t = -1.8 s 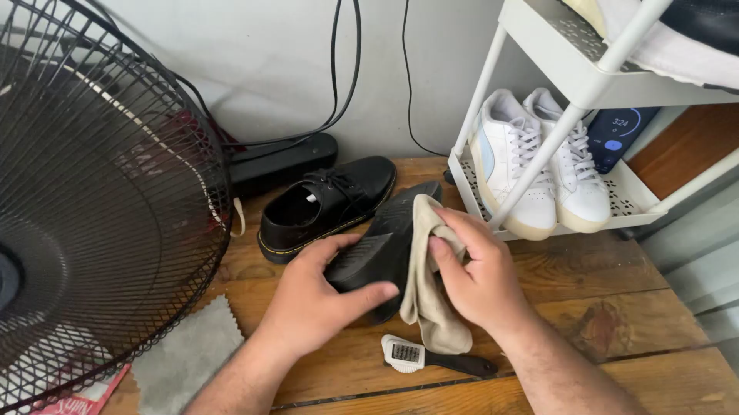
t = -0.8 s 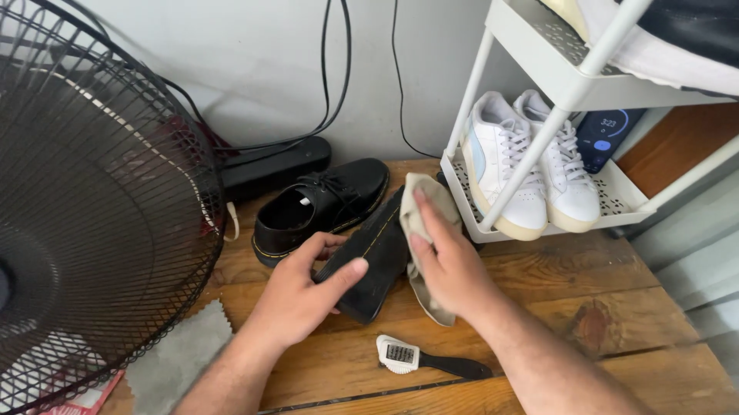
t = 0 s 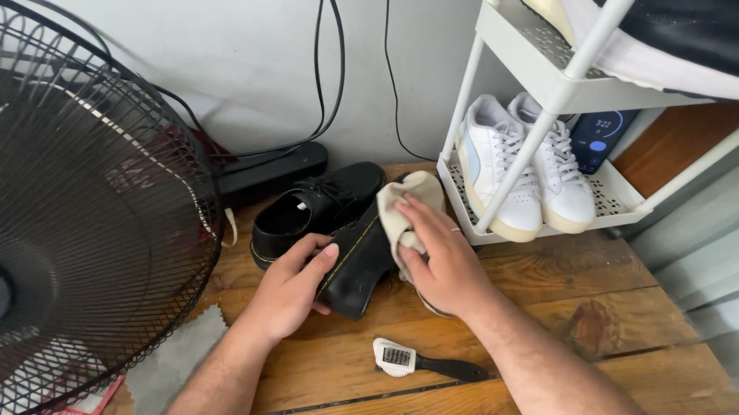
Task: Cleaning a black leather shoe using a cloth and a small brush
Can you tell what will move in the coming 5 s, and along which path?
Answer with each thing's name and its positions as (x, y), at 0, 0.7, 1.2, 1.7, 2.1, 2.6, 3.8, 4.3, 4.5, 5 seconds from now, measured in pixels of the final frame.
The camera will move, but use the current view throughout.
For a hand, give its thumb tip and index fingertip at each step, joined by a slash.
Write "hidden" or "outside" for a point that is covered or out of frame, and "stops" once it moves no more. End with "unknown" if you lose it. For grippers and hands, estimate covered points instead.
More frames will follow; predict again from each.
black leather shoe with yellow stitching: (364, 256) (364, 259) (360, 257) (370, 257) (373, 260) (376, 259) (367, 241) (368, 256) (364, 256) (372, 249)
beige cloth: (410, 219) (398, 229) (390, 250) (425, 249) (417, 243) (423, 253) (394, 267) (410, 253) (407, 256) (386, 264)
left hand: (334, 249)/(342, 253) (340, 255)/(348, 253) (345, 262)/(350, 257) (337, 268)/(343, 266) (349, 272)/(351, 268) (354, 282)/(354, 269) (341, 265)/(348, 268) (343, 269)/(349, 274) (338, 270)/(347, 273) (327, 279)/(343, 265)
right hand: (403, 248)/(395, 203) (395, 257)/(383, 217) (378, 315)/(360, 285) (430, 243)/(420, 223) (401, 254)/(400, 221) (413, 240)/(402, 224) (362, 348)/(340, 328) (400, 252)/(384, 220) (396, 257)/(384, 216) (369, 340)/(350, 327)

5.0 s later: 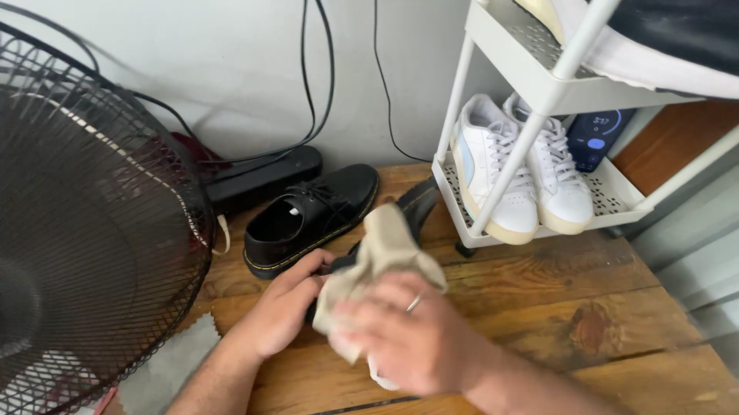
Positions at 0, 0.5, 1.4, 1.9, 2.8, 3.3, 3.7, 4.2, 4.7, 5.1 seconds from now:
black leather shoe with yellow stitching: (367, 254) (385, 233) (337, 282) (338, 313) (352, 290) (398, 247) (406, 248) (398, 246) stops
beige cloth: (379, 271) (422, 297) (447, 313) (450, 256) (444, 312) (448, 325) (450, 328) (434, 269) (423, 268) (426, 320)
left hand: (322, 285)/(338, 271) (304, 287)/(336, 255) (341, 324)/(346, 236) (320, 300)/(339, 274) (301, 298)/(338, 255) (386, 193)/(387, 194) (368, 203)/(384, 180) (379, 264)/(378, 228) stops
right hand: (362, 350)/(343, 336) (440, 233)/(441, 198) (419, 249)/(423, 219) (439, 231)/(474, 198) (403, 336)/(404, 248) (395, 302)/(434, 270) (393, 287)/(439, 265) (396, 303)/(395, 231) (404, 297)/(392, 243) (414, 307)/(396, 278)

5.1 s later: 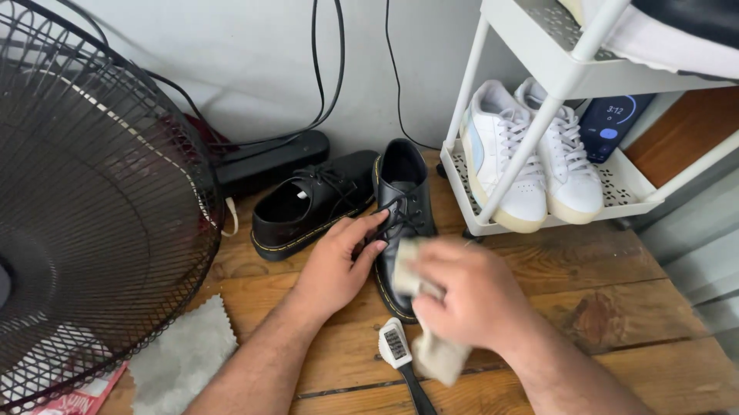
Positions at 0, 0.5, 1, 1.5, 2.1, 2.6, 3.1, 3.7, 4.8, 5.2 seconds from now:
beige cloth: (430, 305) (433, 339) (424, 312) (426, 259) (384, 288) (358, 265) (388, 264) (388, 247) (360, 267) (362, 268)
small white brush with black handle: (405, 368) (405, 368) (405, 368) (405, 368) (405, 368) (405, 368) (405, 368) (405, 368) (505, 256) (500, 245)
left hand: (382, 245)/(386, 212) (382, 245)/(386, 213) (381, 244)/(383, 213) (423, 304)/(403, 226) (405, 268)/(372, 224) (359, 224)/(349, 224) (415, 307)/(408, 288) (406, 275)/(380, 230) (367, 249)/(352, 227) (368, 250)/(351, 229)
right hand: (418, 293)/(401, 264) (417, 332)/(397, 319) (406, 321)/(397, 299) (449, 248)/(423, 207) (407, 275)/(432, 219) (422, 250)/(431, 204) (427, 246)/(427, 207) (426, 243)/(429, 205) (488, 282)/(509, 282) (486, 254)/(519, 266)

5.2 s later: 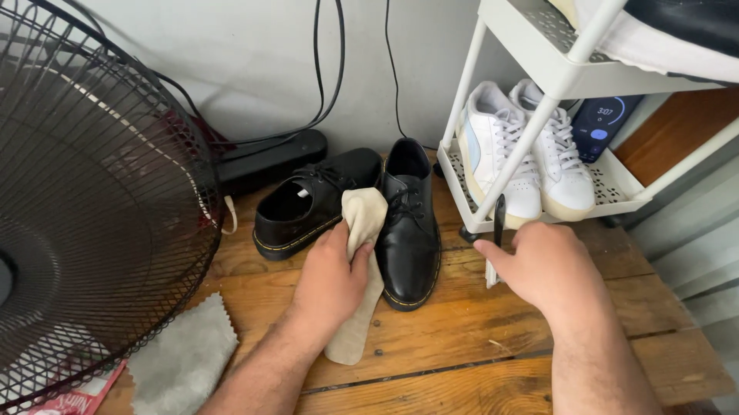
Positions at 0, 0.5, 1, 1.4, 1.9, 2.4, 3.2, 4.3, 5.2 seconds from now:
beige cloth: (360, 265) (388, 253) (373, 258) (380, 269) (373, 276) (361, 243) (411, 268) (402, 290) (404, 296)
left hand: (367, 247)/(349, 227) (390, 277)/(384, 226) (390, 261)/(371, 232) (392, 282)/(374, 287) (391, 274)/(377, 269) (362, 246)/(361, 241) (411, 286)/(414, 244) (396, 271)/(382, 232) (399, 275)/(378, 239)
right hand: (483, 251)/(514, 263) (425, 251)/(431, 199) (400, 262)/(433, 199) (403, 263)/(435, 198) (402, 264)/(435, 196) (420, 254)/(435, 196) (422, 255)/(419, 230) (408, 263)/(408, 224) (438, 218)/(451, 196)

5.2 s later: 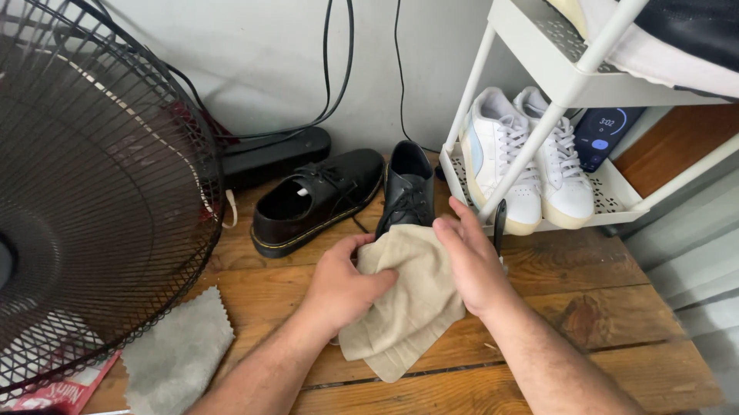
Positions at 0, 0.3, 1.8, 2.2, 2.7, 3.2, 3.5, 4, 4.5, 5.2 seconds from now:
black leather shoe with yellow stitching: (409, 213) (409, 224) (410, 203) (395, 227) (394, 238) (388, 248) (382, 219) (403, 200) (388, 209) (381, 223)
beige cloth: (401, 297) (415, 307) (359, 282) (343, 290) (350, 232) (344, 228) (408, 325) (305, 316) (317, 317) (317, 317)
left hand: (397, 277)/(377, 240) (399, 287)/(398, 247) (302, 234)/(299, 245) (336, 220)/(286, 196) (393, 267)/(362, 202) (370, 253)/(372, 215) (394, 335)/(416, 315) (337, 288)/(316, 279) (360, 243)/(354, 240) (381, 145)/(376, 140)
right hand: (438, 221)/(451, 200) (440, 221)/(442, 206) (444, 186)/(402, 183) (417, 201)/(373, 206) (404, 207)/(369, 223) (404, 207)/(364, 218) (430, 208)/(362, 232) (439, 189)/(407, 182) (416, 198)/(398, 209) (408, 200)/(387, 203)

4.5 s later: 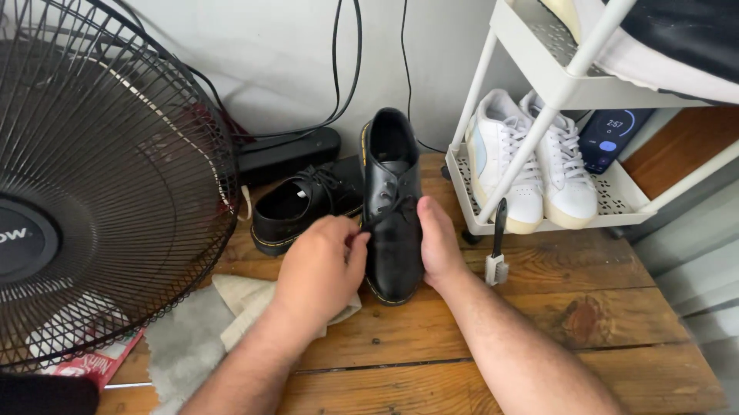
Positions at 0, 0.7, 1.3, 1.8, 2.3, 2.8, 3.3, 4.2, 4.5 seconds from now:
black leather shoe with yellow stitching: (391, 206) (385, 219) (386, 213) (384, 223) (397, 207) (397, 213) (390, 225) (406, 205) (391, 227)
beige cloth: (268, 307) (268, 307) (268, 307) (268, 307) (268, 307) (336, 178) (414, 199) (383, 204) (332, 171)
left hand: (363, 237)/(358, 234) (387, 145)/(382, 140) (366, 140)/(367, 128) (368, 158)/(365, 169) (364, 328)/(320, 253) (325, 170)/(304, 137) (407, 231)/(414, 205) (389, 211)/(370, 194) (348, 187)/(329, 177)
right hand: (418, 196)/(401, 206) (411, 198)/(392, 200) (410, 191)/(387, 195) (402, 198)/(388, 197) (432, 190)/(393, 200) (427, 191)/(386, 198) (415, 186)/(381, 192) (425, 188)/(395, 192) (413, 206)/(384, 210)

